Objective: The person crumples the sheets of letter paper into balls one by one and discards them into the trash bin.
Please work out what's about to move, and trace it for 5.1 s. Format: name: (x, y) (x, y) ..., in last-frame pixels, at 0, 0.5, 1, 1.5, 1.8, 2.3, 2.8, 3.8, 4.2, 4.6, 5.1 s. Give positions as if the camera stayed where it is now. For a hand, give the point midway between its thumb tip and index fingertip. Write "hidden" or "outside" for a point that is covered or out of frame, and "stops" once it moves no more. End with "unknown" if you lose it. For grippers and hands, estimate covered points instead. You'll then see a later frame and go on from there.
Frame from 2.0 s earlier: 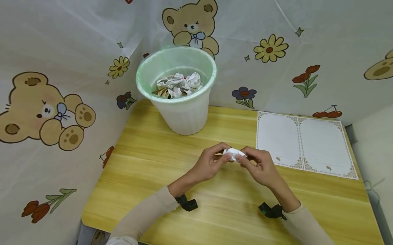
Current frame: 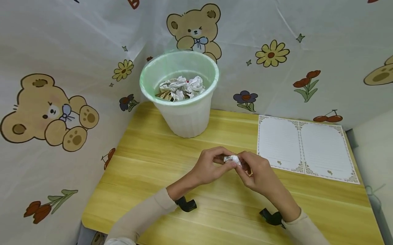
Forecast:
white letter paper sheet: (232, 161) (229, 155) (227, 156) (222, 158) (220, 157) (191, 96) (177, 74) hidden hidden hidden hidden
white letter paper sheet: (279, 144) (279, 144) (279, 144) (279, 144) (279, 144) (279, 144) (279, 144) (279, 144) (285, 146) (274, 149) (254, 154)
left hand: (238, 161) (236, 156) (231, 155) (227, 158) (224, 155) (196, 95) (184, 72) (187, 96) (205, 136) (225, 158) (237, 157)
right hand: (238, 165) (237, 164) (237, 114) (215, 78) (214, 79) (215, 79) (215, 79) (249, 111) (288, 147) (276, 154) (259, 160)

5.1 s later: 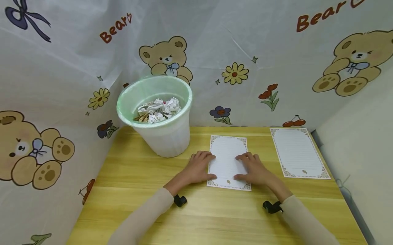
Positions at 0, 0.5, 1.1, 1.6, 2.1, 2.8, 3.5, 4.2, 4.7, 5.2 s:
white letter paper sheet: (228, 162) (229, 162) (230, 164) (229, 166) (230, 159) (233, 155) (231, 162) (221, 163) (225, 161) (220, 161)
left hand: (219, 168) (219, 167) (219, 168) (219, 169) (218, 160) (217, 142) (217, 150) (228, 151) (227, 150) (224, 153)
right hand: (239, 168) (244, 166) (244, 167) (244, 168) (248, 159) (255, 144) (252, 153) (232, 158) (235, 156) (231, 157)

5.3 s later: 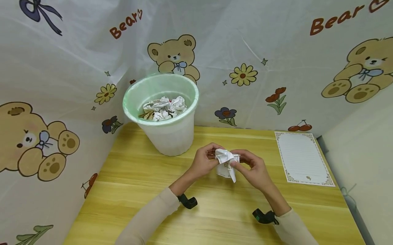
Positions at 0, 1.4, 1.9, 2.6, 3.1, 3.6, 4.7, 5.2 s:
white letter paper sheet: (227, 164) (230, 165) (224, 165) (231, 164) (230, 168) (227, 171) stops
left hand: (227, 155) (231, 160) (227, 158) (224, 157) (227, 163) (229, 166) (229, 168) (230, 170)
right hand: (235, 159) (238, 162) (234, 162) (239, 158) (238, 161) (233, 165) (233, 172) (237, 170)

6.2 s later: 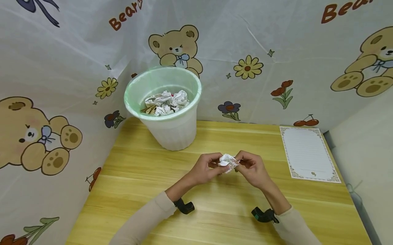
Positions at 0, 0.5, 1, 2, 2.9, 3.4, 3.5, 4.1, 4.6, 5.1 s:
left hand: (231, 167) (229, 165) (230, 164) (232, 164) (233, 167) (231, 164) (231, 164) (231, 161) (225, 162) (222, 165)
right hand: (236, 166) (236, 165) (241, 165) (237, 172) (237, 167) (237, 163) (238, 164) (238, 160) (231, 126) (205, 95)

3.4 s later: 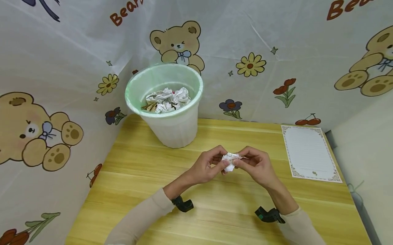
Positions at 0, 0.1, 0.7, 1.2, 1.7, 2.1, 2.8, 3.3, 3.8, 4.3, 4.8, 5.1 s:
white letter paper sheet: (230, 161) (230, 162) (231, 159) (225, 160) (222, 162) (220, 164) (202, 145) (184, 116) (172, 93) (170, 89) (170, 98) (170, 98)
left hand: (232, 162) (232, 162) (232, 159) (226, 161) (223, 164) (221, 164) (204, 146) (184, 120) (172, 94) (171, 91) (167, 93) (168, 94)
right hand: (238, 162) (239, 163) (240, 159) (233, 124) (206, 93) (199, 86) stops

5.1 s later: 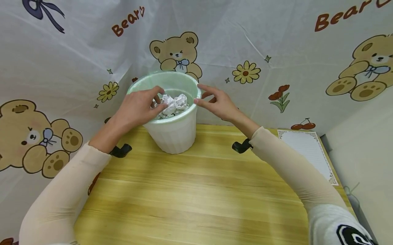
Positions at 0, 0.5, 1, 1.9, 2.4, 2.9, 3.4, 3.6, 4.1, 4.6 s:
white letter paper sheet: (307, 150) (307, 150) (307, 150) (307, 155) (277, 155) (242, 163) (228, 168) (227, 168) (227, 167) (227, 172)
left hand: (167, 100) (163, 101) (154, 107) (186, 159) (198, 166) (210, 172) (217, 174) (217, 173) (217, 174) (217, 178)
right hand: (199, 92) (220, 98) (268, 129) (312, 157) (284, 161) (248, 168) (235, 173) (239, 172) (240, 172) (242, 176)

